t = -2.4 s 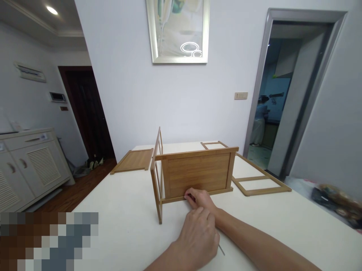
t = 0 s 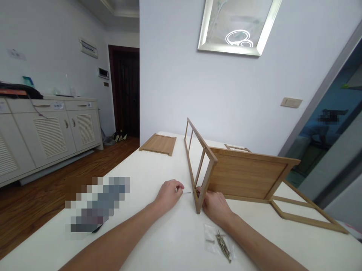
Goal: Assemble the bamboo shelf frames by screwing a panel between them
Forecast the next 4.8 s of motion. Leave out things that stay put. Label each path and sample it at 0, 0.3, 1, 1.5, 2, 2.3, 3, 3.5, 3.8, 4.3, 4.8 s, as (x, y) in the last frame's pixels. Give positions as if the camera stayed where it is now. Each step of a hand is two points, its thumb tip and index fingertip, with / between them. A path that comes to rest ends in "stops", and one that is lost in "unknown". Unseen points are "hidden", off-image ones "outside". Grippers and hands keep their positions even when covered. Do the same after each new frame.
silver hex key: (187, 192) (186, 195) (191, 149) (200, 145) (196, 149) (194, 149) (194, 150) (194, 149) (195, 148) stops
bamboo side frame: (197, 160) (198, 159) (203, 160) (206, 162) (203, 168) (200, 168) (200, 167) stops
bamboo shelf panel: (247, 177) (248, 177) (253, 177) (256, 178) (252, 181) (249, 180) (248, 179) (247, 179) (249, 178) stops
left hand: (179, 189)/(185, 190) (178, 188)/(184, 191) (187, 145)/(186, 142) (196, 139)/(196, 135) (192, 143)/(193, 138) (191, 145)/(190, 142) (192, 147)/(187, 142) (193, 145)/(186, 143) (195, 144)/(189, 144) (194, 145)/(191, 148) (195, 138)/(193, 147)
right hand: (204, 198)/(198, 195) (204, 195)/(199, 197) (227, 142)/(221, 143) (216, 150)/(208, 152) (214, 152)/(203, 148) (211, 152)/(201, 148) (211, 151)/(200, 147) (212, 150)/(199, 147) (212, 150)/(201, 145) (212, 150)/(201, 142) (212, 150)/(200, 145)

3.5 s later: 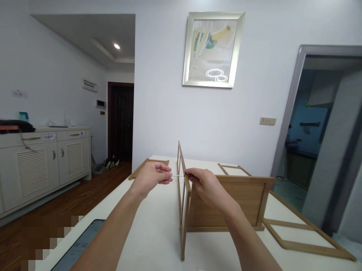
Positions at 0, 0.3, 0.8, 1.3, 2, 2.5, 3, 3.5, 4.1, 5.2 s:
left hand: (176, 173)/(171, 171) (178, 172)/(173, 171) (177, 172)/(174, 175) (177, 166)/(177, 174) (173, 165)/(171, 178) (173, 165)/(171, 179) (176, 171)/(172, 180) (178, 177)/(172, 182) (176, 171)/(174, 179) (175, 169)/(170, 185)

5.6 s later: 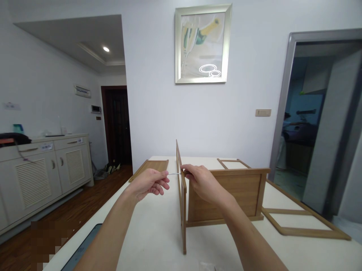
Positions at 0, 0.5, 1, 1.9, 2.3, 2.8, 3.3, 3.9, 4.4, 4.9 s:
bamboo shelf panel: (225, 197) (225, 197) (225, 197) (225, 197) (225, 197) (226, 197) (225, 195) (223, 189) (234, 199) (230, 197)
right hand: (190, 173)/(180, 170) (190, 173)/(180, 170) (190, 173)/(180, 170) (189, 173)/(185, 177) (190, 172)/(184, 176) (198, 176)/(188, 170) (199, 178)/(189, 169) (199, 182)/(191, 169) (199, 174)/(192, 168) (198, 171)/(188, 169)

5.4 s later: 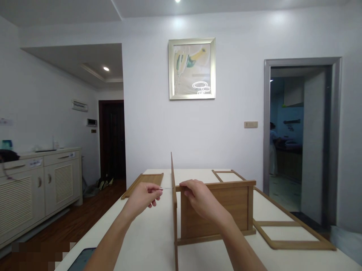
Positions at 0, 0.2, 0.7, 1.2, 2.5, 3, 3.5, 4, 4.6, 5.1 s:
left hand: (164, 190)/(162, 195) (164, 185)/(161, 197) (164, 184)/(160, 194) (164, 185)/(162, 191) (164, 186)/(162, 187) (163, 187)/(161, 186) (162, 186)/(160, 190) (162, 182)/(161, 189) (162, 185)/(163, 192) (164, 189)/(162, 194)
right hand: (189, 190)/(179, 187) (188, 189)/(178, 186) (181, 187)/(173, 186) stops

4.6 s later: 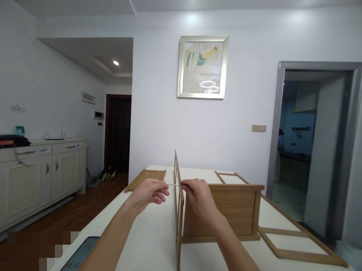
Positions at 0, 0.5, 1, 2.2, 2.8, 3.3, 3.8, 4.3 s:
silver hex key: (173, 185) (172, 185) (172, 185) (169, 183) (170, 236) (169, 238) (170, 242) (170, 239)
left hand: (168, 182)/(168, 189) (170, 185)/(167, 190) (167, 189)/(167, 189) (165, 184)/(165, 187) (162, 234)/(165, 237) (160, 236)/(164, 240) (161, 238)/(164, 243) (161, 236)/(165, 240)
right hand: (185, 184)/(179, 184) (185, 184)/(179, 184) (185, 184)/(180, 184) (190, 196)/(184, 192) (189, 243)/(180, 238) (189, 245)/(180, 238) (185, 244)/(180, 242) (190, 245)/(182, 235)

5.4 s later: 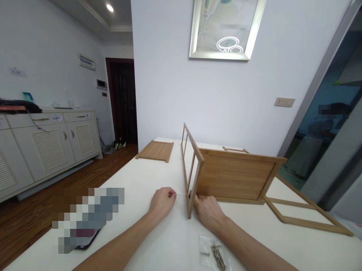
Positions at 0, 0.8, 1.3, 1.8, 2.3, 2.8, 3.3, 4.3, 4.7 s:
left hand: (174, 194)/(176, 196) (181, 199)/(181, 198) (181, 197)/(180, 196) (177, 193)/(177, 195) (175, 192)/(176, 195) (175, 191)/(176, 194) (175, 190)/(177, 193) (178, 189)/(178, 191) (179, 186)/(176, 188)

